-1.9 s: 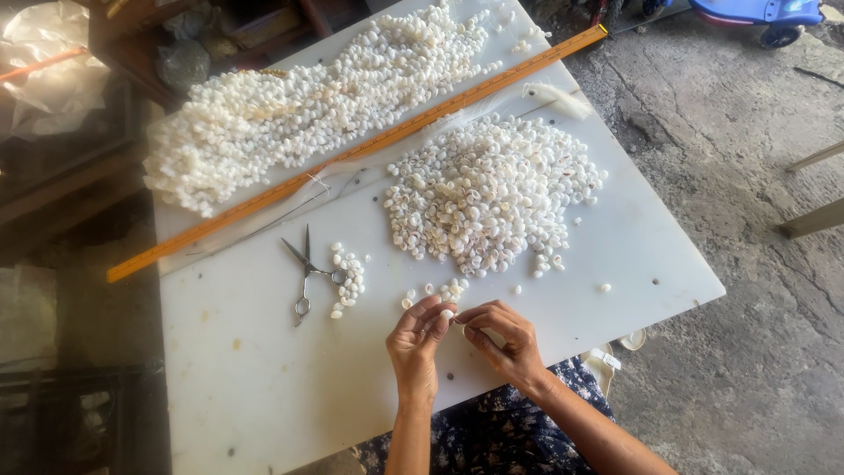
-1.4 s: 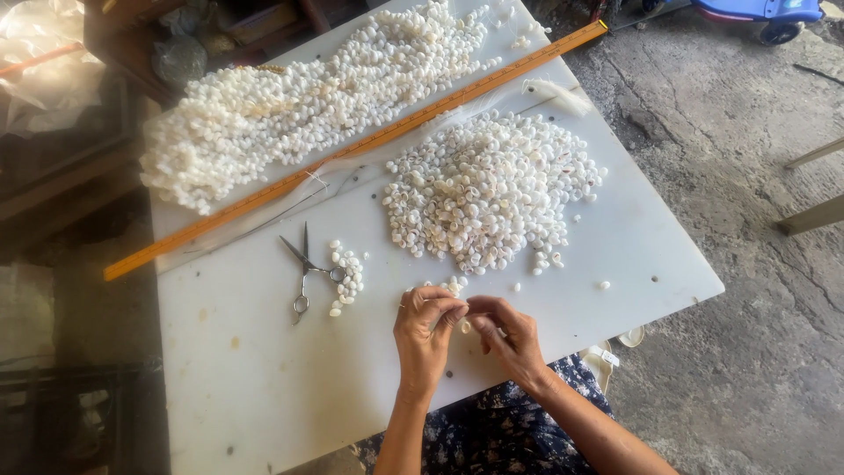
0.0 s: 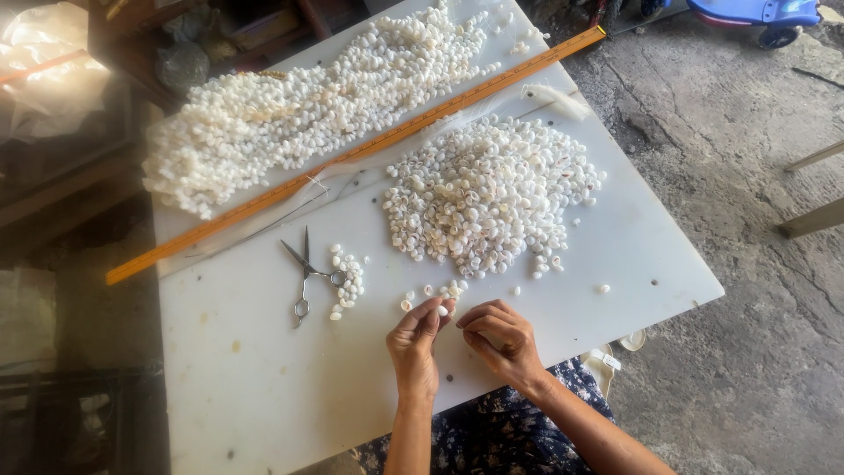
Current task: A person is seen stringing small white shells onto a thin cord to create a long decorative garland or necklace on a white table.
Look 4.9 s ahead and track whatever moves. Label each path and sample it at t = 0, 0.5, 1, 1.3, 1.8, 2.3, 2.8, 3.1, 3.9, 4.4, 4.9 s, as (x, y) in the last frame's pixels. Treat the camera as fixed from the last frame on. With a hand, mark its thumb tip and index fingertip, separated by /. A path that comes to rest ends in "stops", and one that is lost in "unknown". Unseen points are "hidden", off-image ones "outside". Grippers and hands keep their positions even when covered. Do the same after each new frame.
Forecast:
small white shell: (442, 311) (378, 314) (324, 316) stops
small white shell: hidden hidden hidden (442, 306) (447, 308) (451, 311) (474, 315) hidden hidden hidden hidden
left hand: (437, 311)/(440, 300) (325, 315)/(324, 311) (460, 310)/(442, 307) (447, 308)/(440, 307) (442, 307)/(444, 298) (446, 310)/(447, 301) (468, 306)/(469, 305) (452, 312)/(457, 305) (453, 300)/(452, 293) (444, 298)/(452, 297) (459, 306)/(464, 300)
right hand: (463, 331)/(459, 333) (484, 310)/(478, 312) (483, 311)/(478, 313) (479, 314)/(474, 316) (464, 327)/(462, 329) (465, 324)/(463, 327) (483, 314)/(471, 306) (493, 303)/(489, 299) (480, 313)/(480, 316) (472, 321)/(471, 327) (471, 322)/(470, 325)

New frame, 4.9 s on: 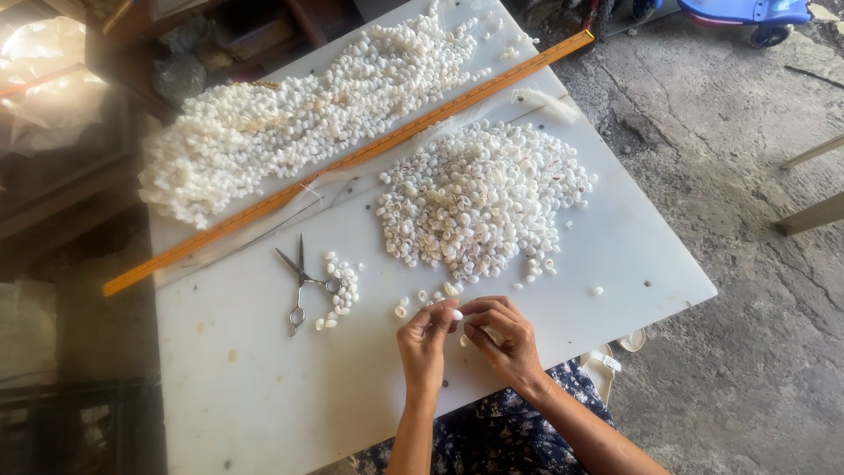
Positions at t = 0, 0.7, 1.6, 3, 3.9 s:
left hand: (453, 311)/(458, 305) (425, 306)/(428, 294) (438, 307)/(438, 301) (402, 300)/(405, 293) (386, 296)/(390, 297)
right hand: (464, 327)/(463, 329) (474, 318)/(468, 315) (459, 332)/(459, 335) (488, 310)/(484, 311) (485, 312)/(483, 314)

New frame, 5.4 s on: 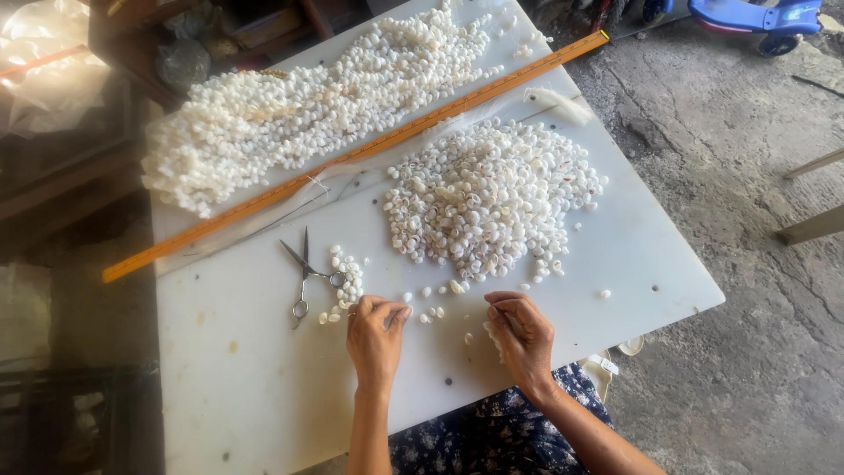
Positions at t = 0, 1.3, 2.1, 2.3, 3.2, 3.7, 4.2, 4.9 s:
small white shell: hidden hidden (424, 315) (438, 317) (462, 326) hidden hidden hidden
left hand: (407, 311)/(403, 311) (399, 309)/(403, 302) (423, 320)/(418, 314) (434, 317)/(438, 313) (460, 323)/(462, 323) (384, 300)/(385, 299) (403, 317)/(399, 316) (416, 303)/(413, 293)
right hand: (491, 312)/(489, 315) (490, 312)/(487, 314) (465, 334)/(464, 334) (464, 337)/(466, 341) (467, 333)/(466, 335) (481, 317)/(474, 314) (483, 314)/(477, 308) (489, 312)/(482, 306)

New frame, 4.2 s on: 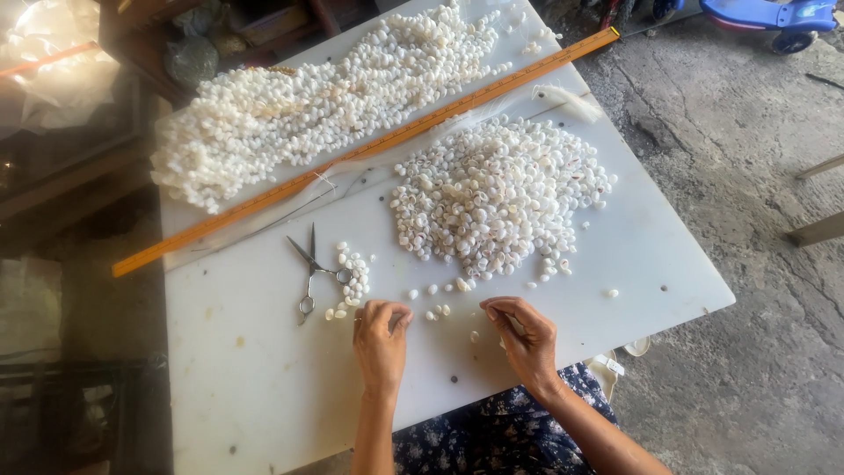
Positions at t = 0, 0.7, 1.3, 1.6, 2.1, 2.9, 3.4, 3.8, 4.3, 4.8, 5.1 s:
short strand of white shells on thin cord: (502, 343) (504, 342) (507, 337) (508, 335) (506, 335) (505, 339) (523, 334) stops
small white shell: (431, 289) (431, 289) (434, 288) (454, 302) (462, 309) hidden hidden hidden hidden hidden hidden
left hand: (409, 315)/(405, 314) (422, 301)/(420, 291) (434, 294)/(431, 288) (453, 303)/(453, 293) (461, 308)/(463, 298) (451, 303)/(452, 299) (463, 338)/(412, 298) (442, 311)/(440, 301) (442, 329)/(439, 321) (391, 319)/(401, 293) (411, 316)/(413, 282)
right hand: (490, 313)/(484, 307) (495, 311)/(489, 305) (489, 316)/(485, 312) (480, 325)/(475, 322) (478, 325)/(477, 324) (501, 309)/(495, 306) (528, 298)/(522, 294) (512, 305)/(508, 301) stops

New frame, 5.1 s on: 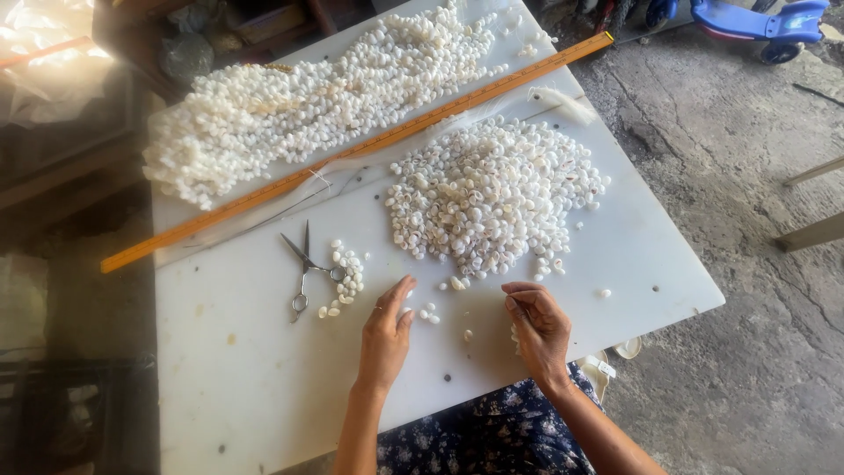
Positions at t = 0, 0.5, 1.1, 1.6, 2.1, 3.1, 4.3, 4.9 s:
short strand of white shells on thin cord: (514, 336) (515, 336) (514, 336) (516, 338) (518, 337) (517, 337) (525, 323) (523, 333)
left hand: (406, 313)/(408, 278) (460, 344)/(449, 330) (371, 314)/(373, 314) (469, 305)/(493, 284) (488, 292)/(502, 275) (555, 408)/(545, 390) (460, 300)/(460, 295) (467, 337)/(457, 332)
right hand: (509, 302)/(505, 300) (511, 301)/(508, 299) (511, 301)/(506, 299) (513, 302)/(508, 298) (521, 300)/(517, 298) (520, 297)/(515, 292) (533, 248)/(530, 249) (498, 298)/(494, 299)

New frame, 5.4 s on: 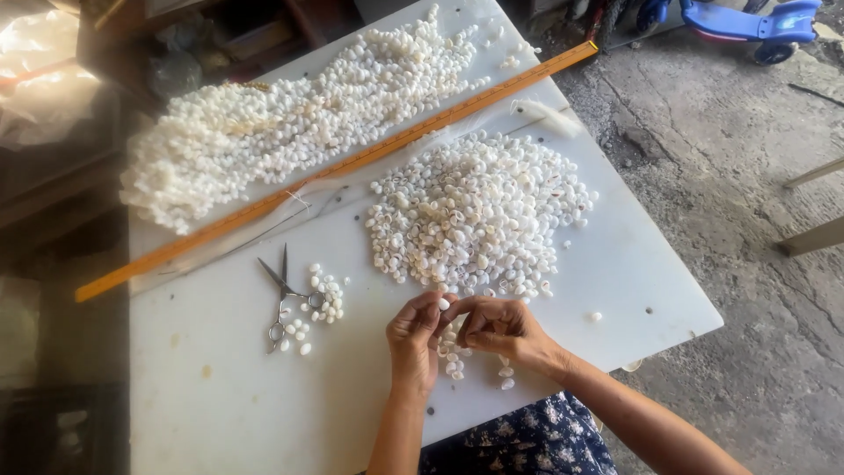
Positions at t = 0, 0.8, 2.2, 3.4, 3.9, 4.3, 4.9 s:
small white shell: (443, 303) (461, 316) hidden hidden hidden hidden hidden
left hand: (438, 306)/(438, 296) (459, 313)/(461, 307) (434, 315)/(435, 302) (450, 316)/(448, 297) (448, 324)/(450, 317) (457, 338)/(441, 334) (450, 329)/(443, 323)
right hand: (468, 339)/(471, 347) (464, 330)/(458, 312) (461, 344)/(464, 345) (463, 335)/(462, 334) (466, 331)/(459, 330) (477, 306)/(469, 300) (474, 309)/(468, 311)

